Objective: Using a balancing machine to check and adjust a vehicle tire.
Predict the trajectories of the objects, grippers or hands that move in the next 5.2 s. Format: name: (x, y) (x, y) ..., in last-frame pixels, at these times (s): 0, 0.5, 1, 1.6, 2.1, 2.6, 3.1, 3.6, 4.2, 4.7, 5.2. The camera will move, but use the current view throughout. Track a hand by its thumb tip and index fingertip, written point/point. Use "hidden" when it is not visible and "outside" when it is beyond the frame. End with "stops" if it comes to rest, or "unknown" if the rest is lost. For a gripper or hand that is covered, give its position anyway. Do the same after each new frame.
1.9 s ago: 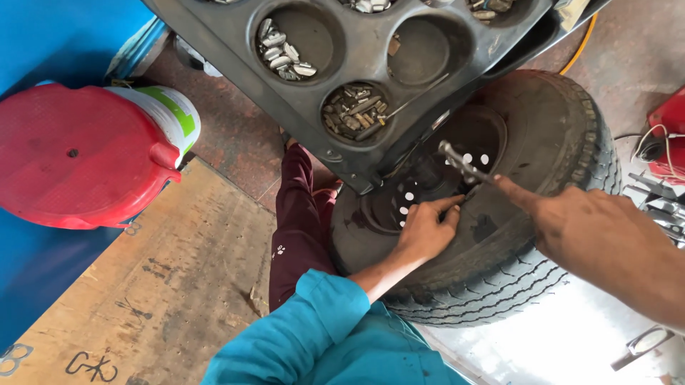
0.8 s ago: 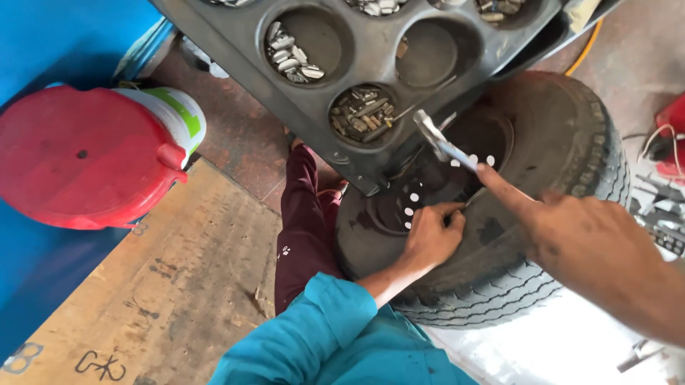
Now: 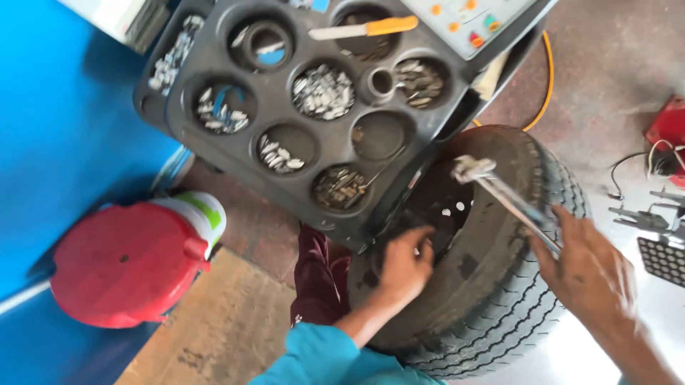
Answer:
steel wheel-weight hammer pliers: (508, 200) (558, 199) (559, 208) (555, 212) (556, 203) (556, 195) (562, 191) (573, 190) (573, 221) (504, 261) (468, 276)
black tire on steel rim: (471, 251) (478, 243) (487, 237) (490, 235) (493, 233) (491, 236) (495, 241) (497, 249) (502, 259) (509, 254) (509, 254)
knife with yellow handle: (364, 29) (364, 29) (364, 29) (361, 28) (360, 2) (370, 6) stops
grey clip-on wheel weight: hidden hidden hidden hidden hidden hidden (416, 74) (476, 150) (465, 229) (499, 286) (484, 295)
left hand: (426, 241)/(431, 226) (411, 67)/(420, 58) (396, 56)/(397, 49) (393, 89)/(388, 83) (396, 85)/(385, 86) (407, 96)/(398, 87) (412, 86)/(399, 80) (459, 155)/(458, 142) (449, 233)/(462, 208) (489, 297)/(493, 281) (476, 301)/(469, 289)
right hand: (531, 245)/(538, 209) (556, 234)/(579, 238) (559, 248)/(580, 255) (560, 251)/(581, 257) (561, 246)/(582, 254) (561, 232)/(581, 240) (562, 227)/(582, 233) (566, 229)/(587, 234) (553, 258)/(580, 264) (475, 318)/(487, 309) (465, 335)/(456, 311)

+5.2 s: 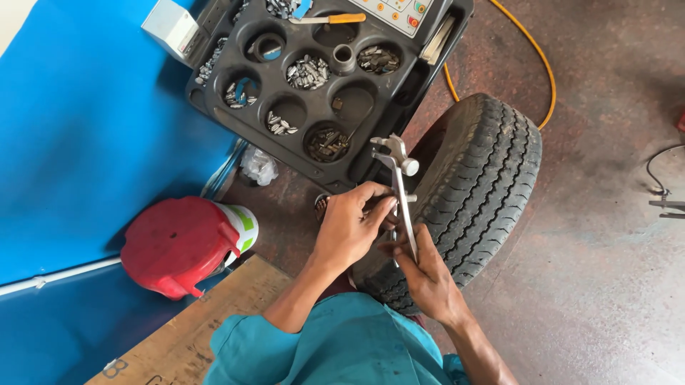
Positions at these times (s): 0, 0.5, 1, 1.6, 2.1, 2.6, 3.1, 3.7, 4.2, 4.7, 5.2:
steel wheel-weight hammer pliers: (399, 196) (417, 201) (409, 195) (421, 209) (448, 229) (451, 229) (440, 207) (508, 132) (538, 161) (537, 148) (490, 106)
black tire on steel rim: (455, 203) (455, 203) (455, 203) (455, 203) (455, 203) (455, 203) (455, 203) (443, 196) (449, 198) (449, 192) (434, 178)
grey clip-on wheel weight: (402, 199) (417, 212) (413, 203) (414, 211) (443, 237) (443, 240) (404, 205) (378, 181) (434, 190) (426, 201) (424, 188)
left hand: (393, 201)/(393, 198) (407, 214)/(408, 209) (403, 205)/(402, 201) (421, 227)/(415, 208) (464, 278)/(468, 283) (477, 274)/(461, 293) (445, 203)/(436, 195) (369, 176)/(375, 176) (428, 189)/(430, 192) (421, 205)/(424, 205) (417, 195)/(420, 192)
right hand: (399, 249)/(393, 230) (401, 248)/(396, 229) (401, 245)/(393, 239) (407, 262)/(395, 252) (428, 294)/(396, 273) (414, 310)/(378, 291) (427, 271)/(412, 236) (496, 171)/(523, 148) (511, 189)/(540, 166) (516, 179)/(539, 156) (484, 159)/(491, 133)

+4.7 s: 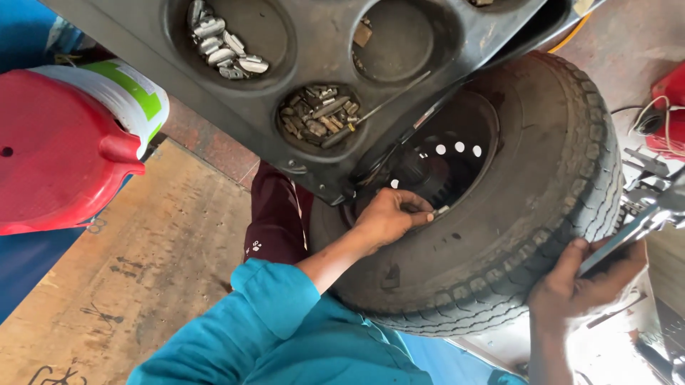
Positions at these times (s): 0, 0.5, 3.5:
steel wheel-weight hammer pliers: (637, 227) (643, 169) hidden
black tire on steel rim: (466, 195) (592, 152) (592, 152)
grey clip-on wheel weight: (439, 212) (444, 199) hidden
left hand: (432, 219)/(432, 213) (433, 208)/(435, 198) (312, 219)/(305, 212)
right hand: (581, 250)/(631, 236) (581, 249)/(610, 208) (640, 180)/(651, 155)

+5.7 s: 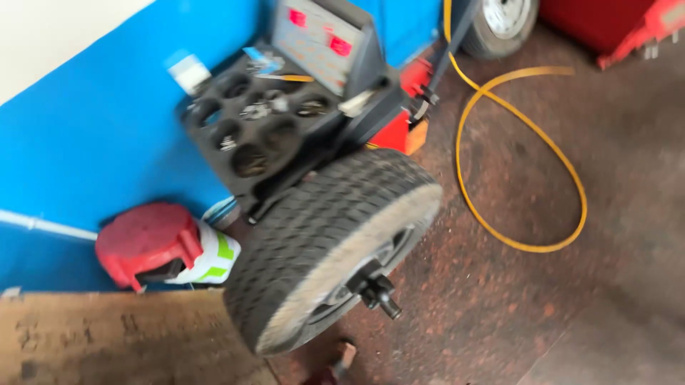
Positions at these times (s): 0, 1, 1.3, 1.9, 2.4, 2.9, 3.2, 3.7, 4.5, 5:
steel wheel-weight hammer pliers: hidden (352, 198) (358, 193) (342, 196) (323, 248) (330, 241) (326, 247) (294, 208) (314, 246) (317, 239)
grey clip-on wheel weight: hidden (264, 270) (287, 259) (287, 254) (288, 258) (286, 258) (285, 258) (288, 260) stops
left hand: (380, 380)/(385, 369) (258, 273)/(264, 274) (280, 263)/(287, 264) (281, 258)/(287, 259) (280, 264)/(287, 264) (279, 262)/(285, 263) (278, 262)/(284, 263) (281, 265)/(287, 265) (277, 265)/(283, 264) (281, 267)/(288, 269)
right hand: (482, 362)/(476, 366) (289, 218)/(295, 222) (302, 215)/(312, 218) (297, 210)/(303, 218) (292, 228)/(289, 225) (299, 213)/(300, 217) (295, 221)/(295, 223) (267, 199)/(256, 195) (290, 222)/(276, 220) (292, 226)/(288, 224)

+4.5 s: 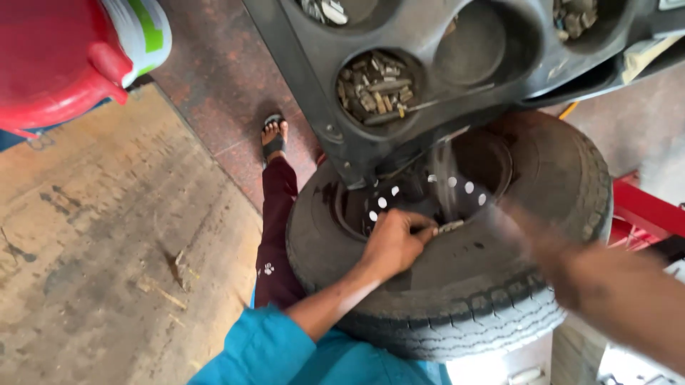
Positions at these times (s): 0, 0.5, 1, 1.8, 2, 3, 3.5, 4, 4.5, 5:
steel wheel-weight hammer pliers: (476, 205) (478, 185) (499, 161) outside stops
grey clip-on wheel weight: (449, 227) (454, 232) (461, 241) hidden hidden hidden hidden hidden hidden hidden
left hand: (434, 228)/(435, 222) (437, 234)/(436, 229) (442, 245)/(440, 238) (322, 161)/(319, 156) (341, 127)/(340, 124) outside outside outside outside outside
right hand: (551, 268)/(516, 219) (545, 271)/(513, 217) (542, 238)/(551, 175) unknown

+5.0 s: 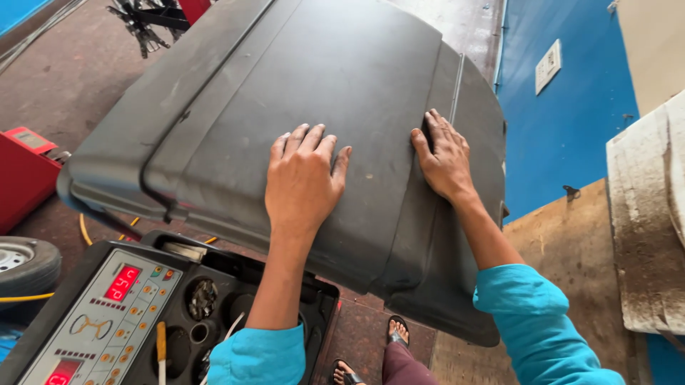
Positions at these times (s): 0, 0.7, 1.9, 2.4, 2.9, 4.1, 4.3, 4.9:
left hand: (347, 150)/(329, 138) (344, 145)/(329, 137) (345, 140)/(332, 135) (346, 138)/(332, 133) (345, 136)/(332, 131) (341, 132)/(329, 128) stops

